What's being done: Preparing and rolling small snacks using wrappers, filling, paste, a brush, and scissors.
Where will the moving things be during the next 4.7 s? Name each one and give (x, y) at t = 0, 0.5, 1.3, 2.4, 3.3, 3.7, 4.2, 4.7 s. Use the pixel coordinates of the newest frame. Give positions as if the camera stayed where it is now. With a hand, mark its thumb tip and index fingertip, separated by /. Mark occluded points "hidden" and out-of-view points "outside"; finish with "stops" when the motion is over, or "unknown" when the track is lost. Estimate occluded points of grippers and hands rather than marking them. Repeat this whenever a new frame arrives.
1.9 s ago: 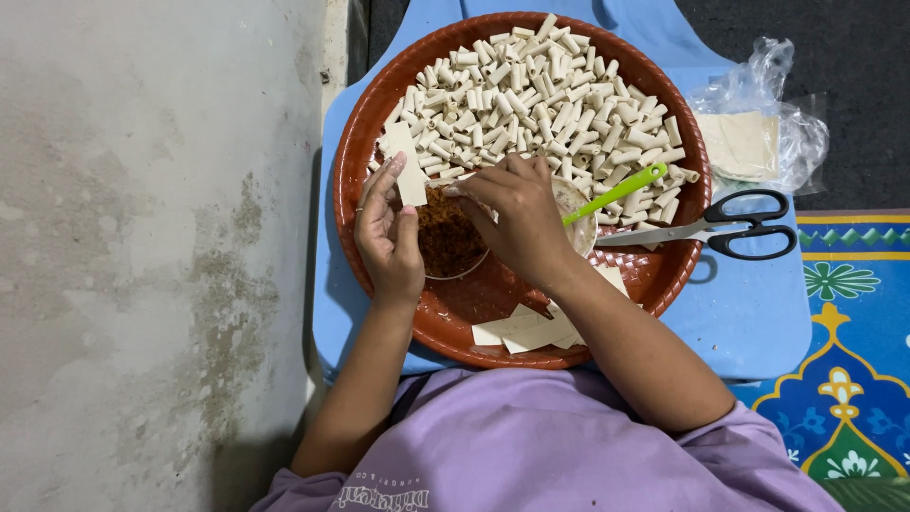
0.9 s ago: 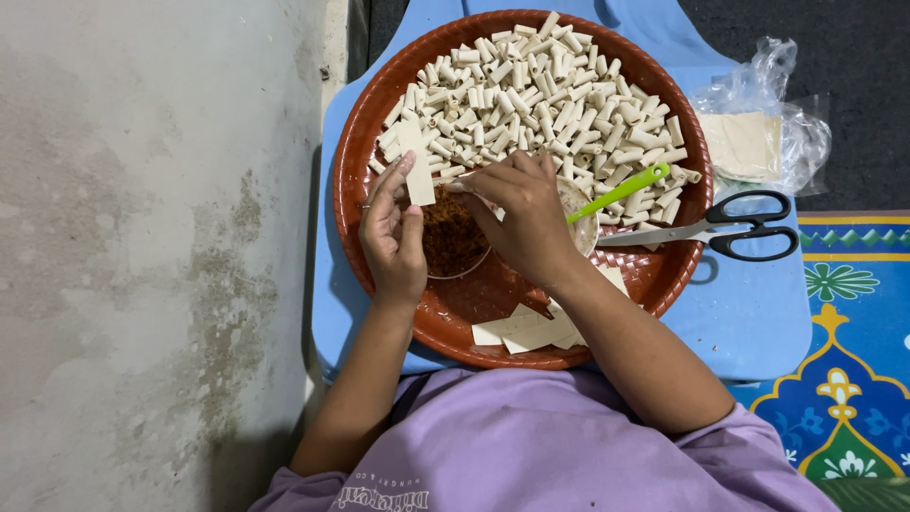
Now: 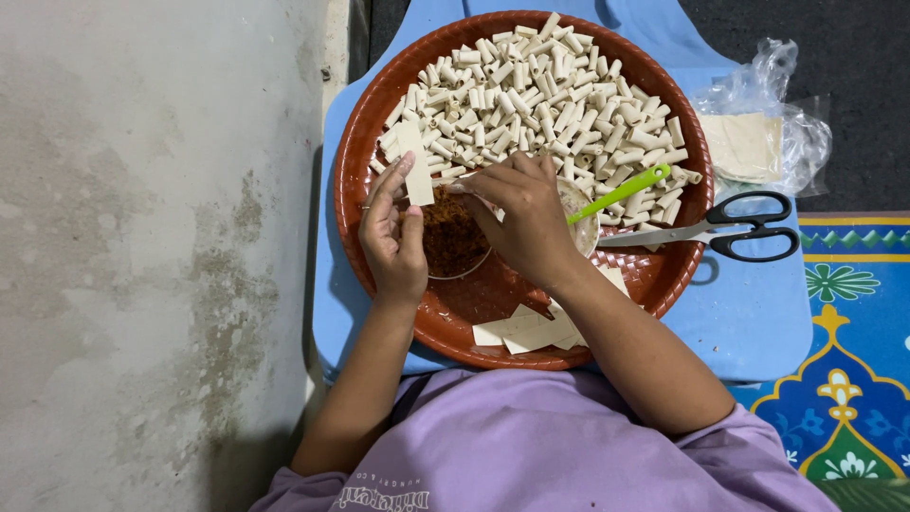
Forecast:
cream pastry wrapper strip: (415, 164) (440, 168) (451, 167) (459, 166) (456, 163) (453, 161) (449, 165) (446, 165)
left hand: (418, 206)/(414, 157) (431, 212)/(434, 166) (457, 210)/(445, 170) (455, 212)/(454, 172) (453, 213)/(454, 169) (449, 213)/(450, 170) (451, 206)/(449, 170) (443, 206)/(440, 167)
right hand: (470, 198)/(465, 192) (477, 179)/(469, 175) (473, 197)/(468, 198) (469, 207)/(470, 201) (466, 201)/(466, 203) (463, 198)/(461, 197) (464, 209)/(457, 197) (459, 211)/(456, 197)

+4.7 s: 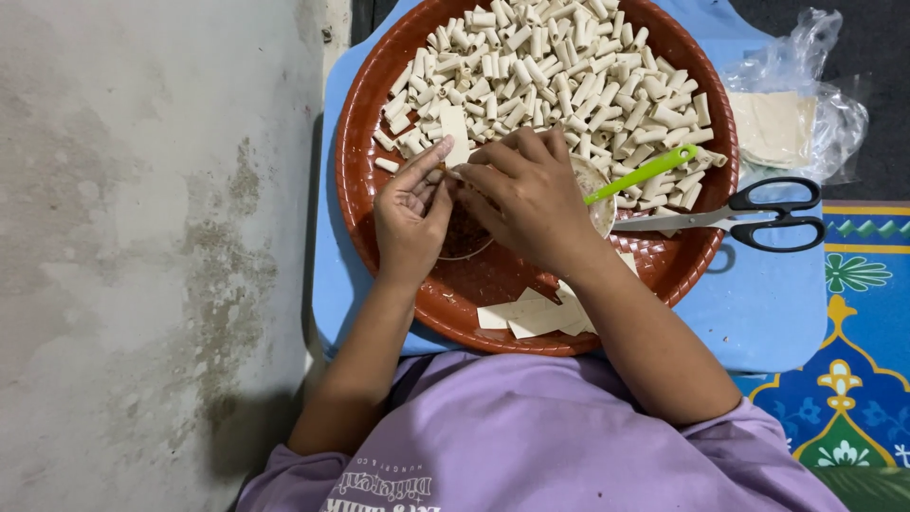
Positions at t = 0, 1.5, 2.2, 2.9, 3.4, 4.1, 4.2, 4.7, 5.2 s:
left hand: (450, 182)/(448, 140) (434, 180)/(437, 139) (443, 185)/(438, 140) (468, 191)/(453, 147) (456, 181)/(441, 141) (455, 179)/(443, 139) (454, 179)/(445, 137) (462, 180)/(455, 146) (451, 180)/(446, 145)
right hand: (468, 188)/(465, 173) (468, 175)/(468, 178) (472, 165)/(475, 174) (485, 184)/(479, 178) (472, 175)/(472, 171) (464, 167)/(469, 171) (465, 170)/(472, 170) (478, 186)/(476, 150) (467, 170)/(456, 166)

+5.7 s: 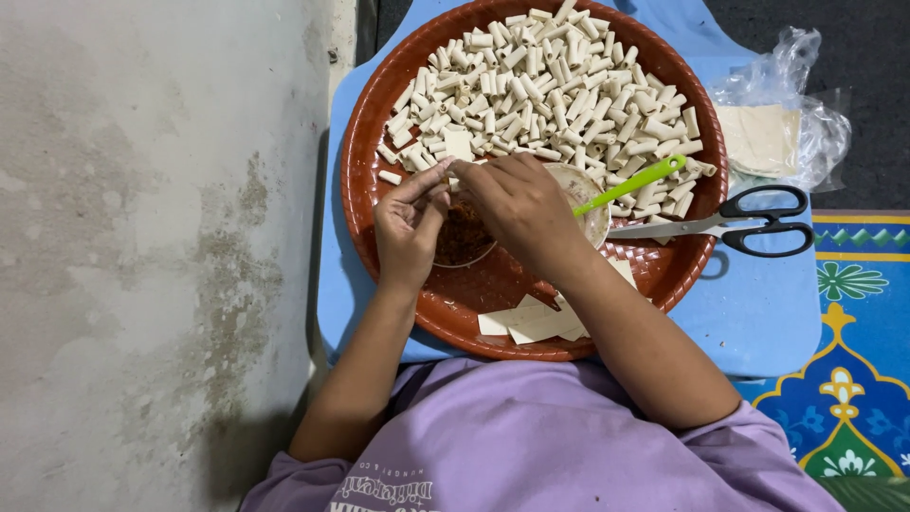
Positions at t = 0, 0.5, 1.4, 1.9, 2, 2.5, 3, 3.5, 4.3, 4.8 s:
cream pastry wrapper strip: (458, 148) (466, 147) (463, 165) (466, 160) (466, 162) (469, 180) (476, 181) (480, 183) (482, 216) (487, 221)
black-handled scissors: (714, 223) (714, 223) (714, 223) (714, 223) (714, 223) (714, 223) (714, 223) (714, 223) (768, 237) (629, 212)
left hand: (449, 195)/(445, 167) (456, 199)/(451, 173) (461, 192)/(456, 173) (457, 187)/(408, 156) (456, 185)/(406, 154) (455, 187)/(401, 149) (457, 192)/(401, 151) (456, 194)/(412, 154) (472, 199)/(444, 160) (480, 206)/(475, 181)
right hand: (462, 184)/(457, 169) (475, 181)/(454, 152) (476, 193)/(466, 142) (478, 189)/(477, 128) (478, 189)/(475, 131) (466, 202)/(457, 148) (468, 201)/(465, 138) (653, 134)/(694, 85) (744, 259)/(684, 232) (554, 207)/(544, 188)

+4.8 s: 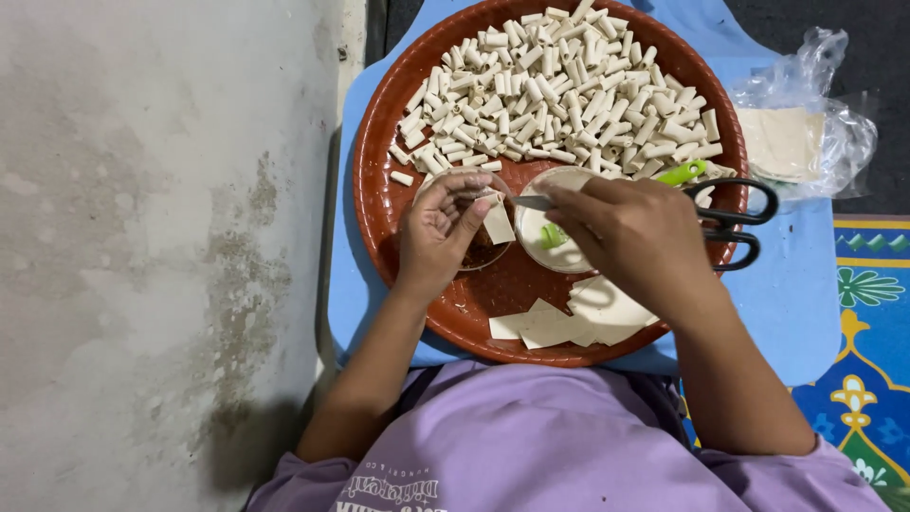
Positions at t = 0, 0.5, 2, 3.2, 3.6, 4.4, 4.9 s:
cream pastry wrapper strip: (496, 220) (498, 223) (501, 225) (501, 225) (499, 205) (476, 179) (477, 179)
left hand: (488, 206)/(484, 181) (490, 210)/(490, 195) (495, 213)/(495, 198) (495, 214)/(496, 199) (483, 206)/(485, 179) (467, 195)/(459, 158) (463, 198)/(443, 153)
right hand: (564, 208)/(553, 188) (549, 204)/(552, 196) (550, 202)/(551, 193) (555, 202)/(547, 188) (557, 202)/(558, 189) (538, 212)/(534, 201) (535, 208)/(531, 200)

